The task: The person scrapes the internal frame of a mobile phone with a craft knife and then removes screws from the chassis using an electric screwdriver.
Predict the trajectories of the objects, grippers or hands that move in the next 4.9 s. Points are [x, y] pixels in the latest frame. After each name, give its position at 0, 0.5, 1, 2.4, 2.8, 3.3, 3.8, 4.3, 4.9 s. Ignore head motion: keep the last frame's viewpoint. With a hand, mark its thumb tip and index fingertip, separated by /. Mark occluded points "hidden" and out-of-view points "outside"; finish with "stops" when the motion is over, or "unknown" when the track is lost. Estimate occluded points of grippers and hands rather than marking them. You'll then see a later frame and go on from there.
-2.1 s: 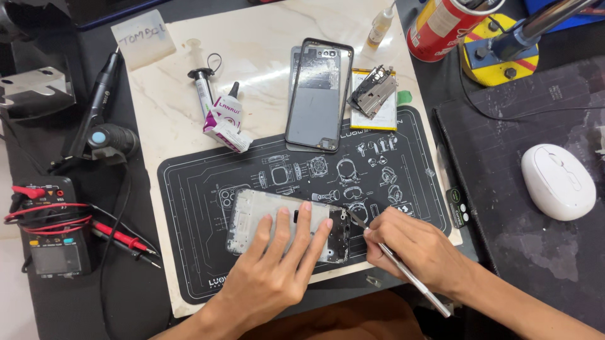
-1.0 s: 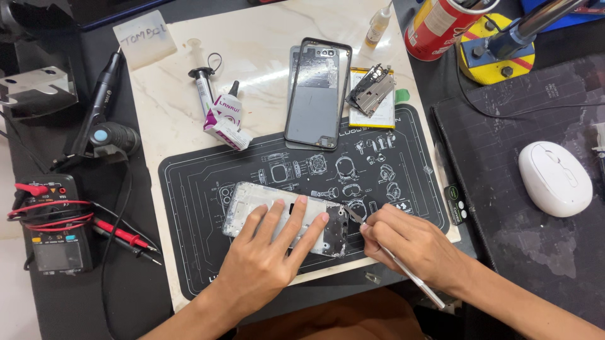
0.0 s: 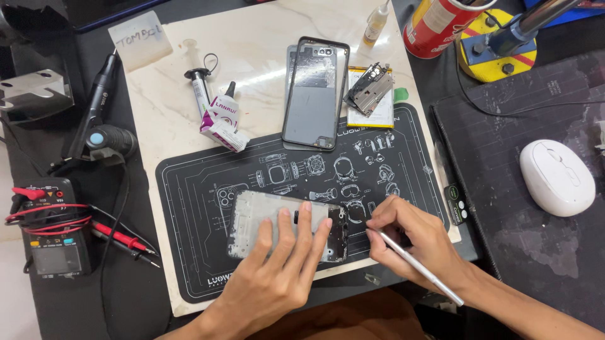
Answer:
silver and black phone chassis: [287, 228] [289, 230] [285, 217] [287, 228] [286, 217] [290, 217] stops
silver craft knife: [407, 258] [404, 264] [400, 252] [395, 261] [394, 254] [403, 264] [406, 263] [402, 259] [405, 258]
left hand: [303, 254]/[320, 216] [305, 255]/[321, 218] [293, 243]/[321, 212] [301, 254]/[320, 218] [291, 243]/[321, 212] [292, 238]/[324, 217] stops
right hand: [369, 237]/[377, 226] [369, 244]/[375, 232] [367, 241]/[374, 234] [365, 242]/[373, 235] [364, 243]/[372, 235] [367, 251]/[374, 241] [369, 252]/[373, 242] [364, 244]/[369, 237] [365, 244]/[370, 236]

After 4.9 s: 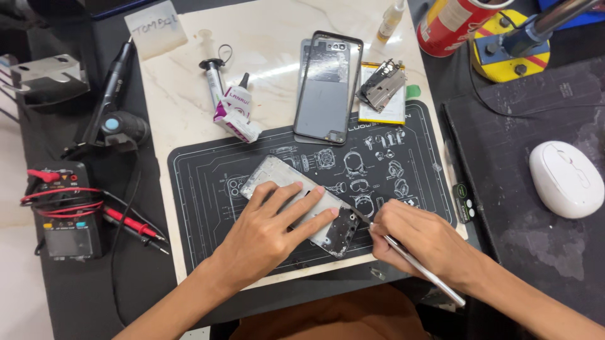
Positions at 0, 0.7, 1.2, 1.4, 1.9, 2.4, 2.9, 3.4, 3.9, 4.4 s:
silver and black phone chassis: [300, 207] [299, 208] [300, 206] [299, 207] [362, 207] [452, 206] [464, 188] outside outside outside
silver craft knife: [408, 257] [405, 258] [407, 249] [409, 220] [448, 161] stops
left hand: [302, 230]/[332, 208] [299, 230]/[332, 209] [300, 229]/[332, 208] [298, 229]/[333, 208] [356, 235]/[394, 212] [440, 228]/[474, 222] [455, 213]/[480, 205] outside outside outside
right hand: [373, 239]/[378, 231] [370, 236]/[376, 230] [374, 233]/[380, 224] [390, 215]/[385, 198] [423, 226]/[414, 194] [491, 227]/[485, 226] [594, 254]/[580, 246] outside outside outside

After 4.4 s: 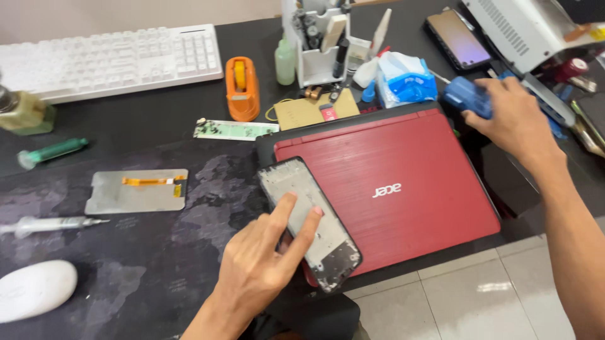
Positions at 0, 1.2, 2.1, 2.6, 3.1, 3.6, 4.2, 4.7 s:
silver and black phone chassis: [310, 222] outside outside outside outside outside outside outside
blue electric screwdriver: [477, 101] [20, 321] outside outside stops
white computer mouse: [33, 290] [33, 290] [33, 290] outside [16, 291] [13, 284] [23, 291] [28, 293]
left hand: [290, 235]/[314, 210] outside outside outside outside outside outside outside
right hand: [469, 117]/[484, 83] outside/[3, 312] outside outside [8, 337]/outside [9, 329]/outside [23, 328]/outside [32, 324]/outside

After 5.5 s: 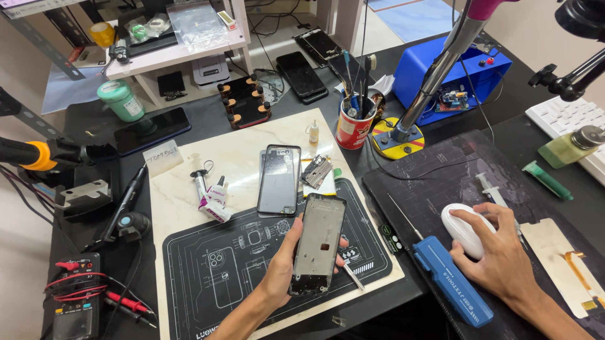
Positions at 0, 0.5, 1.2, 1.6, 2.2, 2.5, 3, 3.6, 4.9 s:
silver and black phone chassis: [318, 242] [315, 242] [306, 245] [285, 252] [286, 261] [288, 265] [290, 269] [291, 270] [285, 261]
blue electric screwdriver: [451, 280] [451, 280] [449, 279] [423, 290] [400, 300] [393, 293] [391, 298] [390, 302] [388, 309]
left hand: [296, 220]/[336, 223] [293, 220]/[334, 220] [279, 221]/[325, 222] [261, 229]/[306, 230] [269, 239]/[300, 235] [274, 244]/[303, 243] [278, 249]/[304, 248] [278, 251]/[300, 242] [266, 241]/[299, 238]
right hand: [455, 246]/[454, 212] [455, 246]/[455, 212] [436, 294]/[463, 262] [419, 310]/[405, 271] [393, 321]/[394, 280] [383, 313]/[387, 270] [380, 317]/[383, 272] [382, 324]/[382, 282] [380, 333]/[381, 287]

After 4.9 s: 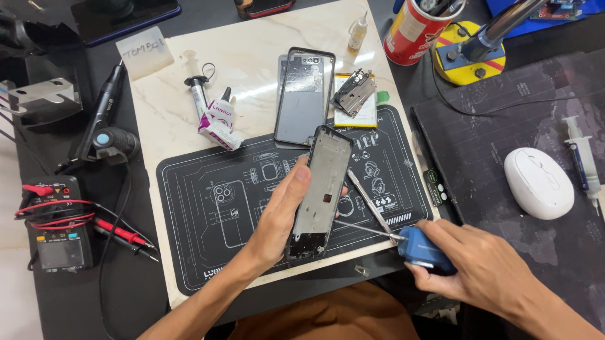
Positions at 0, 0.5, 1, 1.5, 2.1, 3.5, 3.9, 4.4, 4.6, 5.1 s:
left hand: [300, 169]/[335, 164] [288, 161]/[340, 166] [284, 156]/[344, 161] [283, 156]/[344, 162] [300, 176]/[330, 158] [298, 174]/[332, 161] [298, 174]/[334, 164] [298, 175]/[333, 164] [298, 174]/[333, 164] [288, 169]/[328, 158]

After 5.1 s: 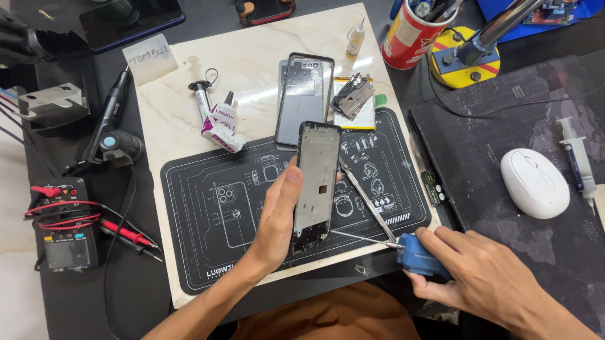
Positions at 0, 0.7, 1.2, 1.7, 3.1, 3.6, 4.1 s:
silver and black phone chassis: [315, 187] [310, 183] [297, 179] [287, 179] [274, 181] [280, 181] [255, 140]
blue electric screwdriver: [425, 258] [426, 257] [421, 264] [415, 277] [396, 291] [392, 293] [383, 230]
left hand: [291, 170]/[329, 160] [279, 169]/[323, 157] [258, 168]/[317, 161] [246, 168]/[308, 157] [228, 174]/[289, 152] [235, 169]/[297, 152] [207, 130]/[280, 119]
right hand: [414, 278]/[424, 233] [414, 277]/[423, 232] [407, 284]/[412, 239] [403, 297]/[400, 239] [383, 309]/[379, 277] [382, 311]/[377, 270] [364, 251]/[363, 216]

